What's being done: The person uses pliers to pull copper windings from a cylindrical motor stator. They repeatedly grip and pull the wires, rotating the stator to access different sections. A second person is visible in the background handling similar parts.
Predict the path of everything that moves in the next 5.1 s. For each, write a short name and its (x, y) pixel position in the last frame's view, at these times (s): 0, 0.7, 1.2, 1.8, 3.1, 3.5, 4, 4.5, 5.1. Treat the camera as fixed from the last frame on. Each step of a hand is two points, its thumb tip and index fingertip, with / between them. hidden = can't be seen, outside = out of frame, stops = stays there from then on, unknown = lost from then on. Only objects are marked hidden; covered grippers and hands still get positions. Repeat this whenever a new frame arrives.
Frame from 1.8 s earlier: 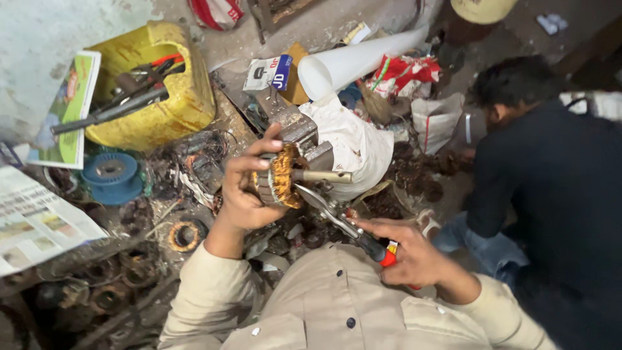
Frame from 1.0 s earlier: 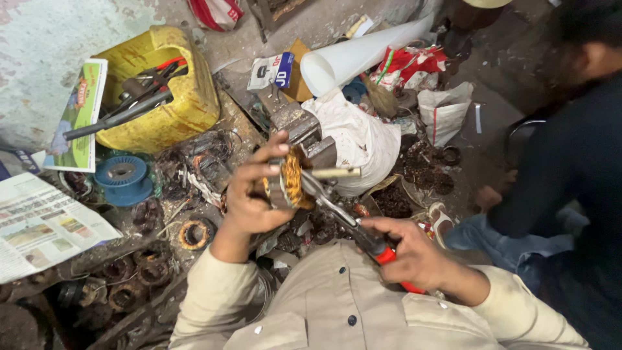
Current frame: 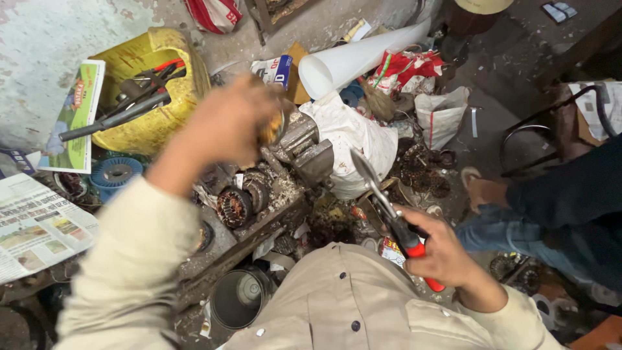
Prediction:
copper-wound motor stator with shaft: (270, 123) (251, 84) (262, 102) (280, 117) (272, 99) (257, 97) (258, 141) (252, 156) (271, 182)
snips with red and black handles: (397, 224) (405, 223) (397, 214) (337, 196) (380, 211) (383, 222) (365, 228) (366, 227) (395, 218)
left hand: (245, 144)/(284, 111) (261, 82)/(257, 67) (250, 139)/(276, 81) (267, 131)/(294, 98) (271, 124)/(284, 77) (264, 121)/(273, 73) (246, 178)/(264, 124) (241, 194)/(251, 136) (248, 216)/(265, 140)
right hand: (409, 261)/(388, 213) (408, 260)/(399, 223) (374, 242)/(386, 190) (327, 214)/(320, 174) (376, 244)/(368, 195) (378, 254)/(370, 203) (381, 263)/(362, 211) (380, 266)/(361, 212) (390, 260)/(376, 207)

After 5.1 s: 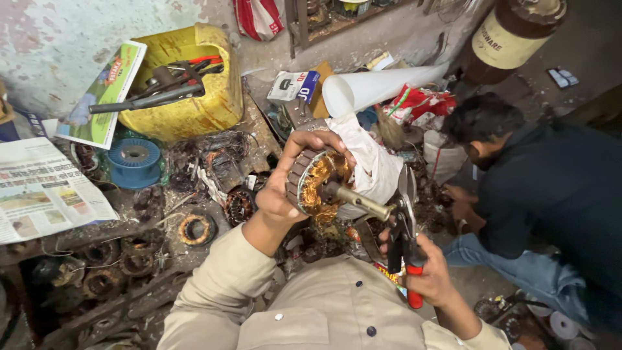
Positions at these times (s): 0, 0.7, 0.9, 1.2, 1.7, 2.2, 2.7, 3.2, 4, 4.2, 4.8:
copper-wound motor stator with shaft: (318, 182) (318, 158) (321, 161) (325, 150) (315, 170) (299, 178) (295, 176) hidden hidden hidden (297, 190)
snips with red and black handles: (406, 238) (398, 236) (397, 235) (397, 235) (394, 238) (367, 226) (238, 179) (200, 162) stops
red-handled pliers: (199, 60) (199, 60) (199, 60) (199, 60) (199, 60) (199, 60) (199, 60) (199, 60) (184, 61) (145, 73) (346, 134)
left hand: (292, 210)/(319, 143) (331, 167)/(305, 133) (335, 176)/(314, 139) (345, 158)/(315, 133) (315, 181)/(322, 155) (307, 199)/(305, 168) (314, 192)/(310, 173) (302, 189)/(300, 170) (278, 195)/(276, 177) (296, 192)/(295, 173) (310, 207)/(308, 172)
right hand: (400, 276)/(392, 225) (392, 265)/(384, 234) (391, 264)/(382, 234) (391, 263)/(383, 233) (387, 264)/(377, 235) (361, 257)/(345, 228) (235, 190)/(208, 158) (181, 118)/(181, 106) (200, 71)/(206, 69) (165, 84)/(172, 86) (375, 164)/(365, 175)

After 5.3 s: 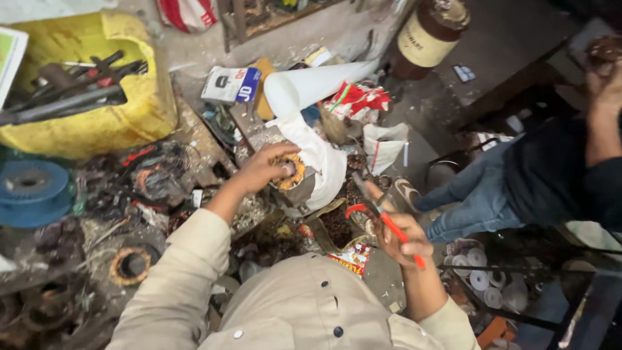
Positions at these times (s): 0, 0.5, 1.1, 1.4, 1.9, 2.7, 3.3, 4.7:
red-handled pliers: (379, 212) (321, 209) (322, 208) (322, 211) (322, 201) (325, 198) (317, 209) (314, 185)
left hand: (291, 173)/(297, 150) (292, 154)/(289, 151) (293, 157)/(291, 155) (294, 155)/(290, 152) (297, 149)/(295, 150) (295, 147)/(293, 150) (296, 148)/(295, 148) (298, 140)/(296, 147)
right hand: (399, 246)/(387, 239) (339, 240)/(316, 217) (340, 238)/(318, 215) (343, 241)/(319, 220) (340, 235)/(329, 207) (342, 214)/(338, 205) (330, 234)/(322, 230) (315, 203)/(339, 170)

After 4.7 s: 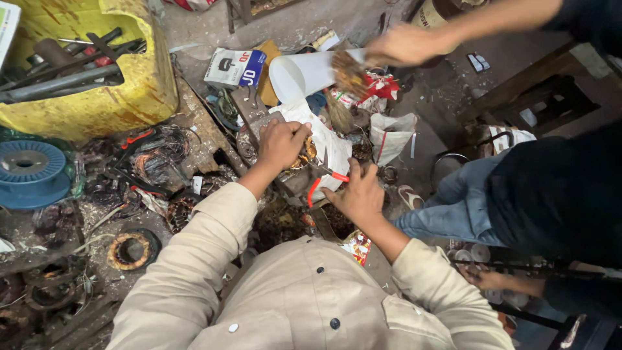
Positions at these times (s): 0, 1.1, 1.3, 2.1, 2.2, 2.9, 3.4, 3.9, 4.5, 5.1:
red-handled pliers: (324, 174) (332, 194) (334, 187) (331, 185) (333, 187) (331, 183) (339, 188) (335, 183) (337, 183) (335, 188)
right hand: (324, 193)/(350, 159) (341, 225)/(330, 203) (346, 217)/(339, 189) (345, 206)/(331, 191) (346, 210)/(332, 196) (346, 210)/(331, 190) (354, 211)/(349, 191) (351, 207)/(353, 189) (357, 205)/(343, 189) (350, 213)/(336, 195)

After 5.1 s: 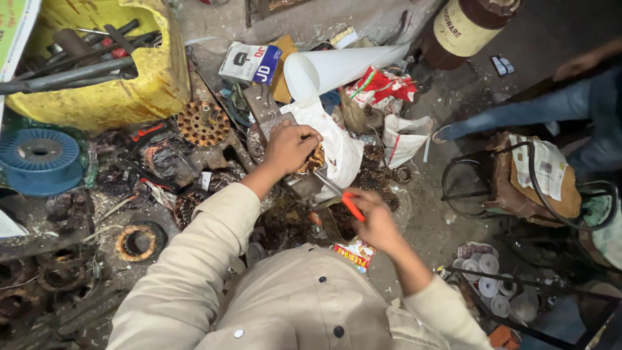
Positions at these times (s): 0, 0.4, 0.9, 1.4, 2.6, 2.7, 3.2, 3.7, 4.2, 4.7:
left hand: (315, 138)/(317, 137) (318, 138)/(318, 137) (318, 139)/(320, 138) (320, 138)/(323, 139) (327, 147)/(322, 140) (328, 147)/(323, 139) (324, 137)/(321, 138) (320, 140)/(323, 140) (319, 147)/(320, 146) (316, 143)/(320, 143)
right hand: (358, 221)/(345, 202) (359, 219)/(355, 196) (366, 211)/(357, 194) (345, 223)/(330, 213) (352, 236)/(335, 202) (336, 233)/(333, 206) (350, 230)/(345, 218) (377, 232)/(356, 215) (368, 230)/(347, 204) (363, 233)/(343, 209)

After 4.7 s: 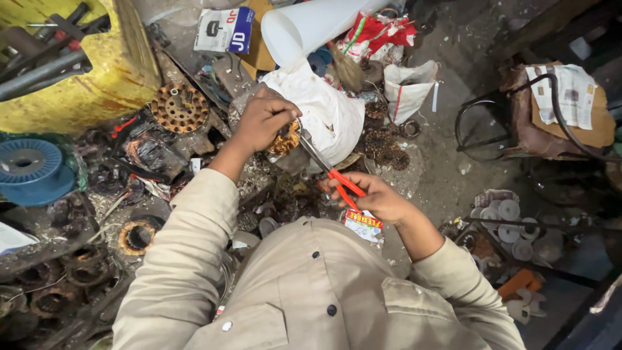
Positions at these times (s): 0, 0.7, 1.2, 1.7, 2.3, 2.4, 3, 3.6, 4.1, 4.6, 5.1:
copper-wound motor stator with shaft: (284, 137) (285, 141) (282, 143) (287, 143) (289, 142) (287, 142) (290, 144) (293, 147) (293, 144) (294, 140) (296, 138)
red-handled pliers: (331, 173) (327, 175) (323, 177) (320, 180) (323, 179) (326, 174) (317, 175) stops
left hand: (292, 116)/(297, 114) (294, 123)/(297, 122) (294, 125)/(297, 124) (296, 126)/(301, 125) (300, 125)/(302, 124) (299, 128)/(302, 127) (299, 128)/(303, 126) (303, 127)/(305, 125) (304, 122)/(305, 121) (303, 116)/(306, 116) (305, 112)/(309, 113)
right hand: (356, 206)/(332, 183) (345, 205)/(326, 186) (345, 210)/(328, 194) (332, 202)/(325, 195) (336, 207)/(322, 193) (349, 204)/(327, 195) (323, 189)/(319, 187) (323, 181)/(320, 174) (328, 198)/(332, 181) (350, 207)/(321, 182) (366, 182)/(324, 185)

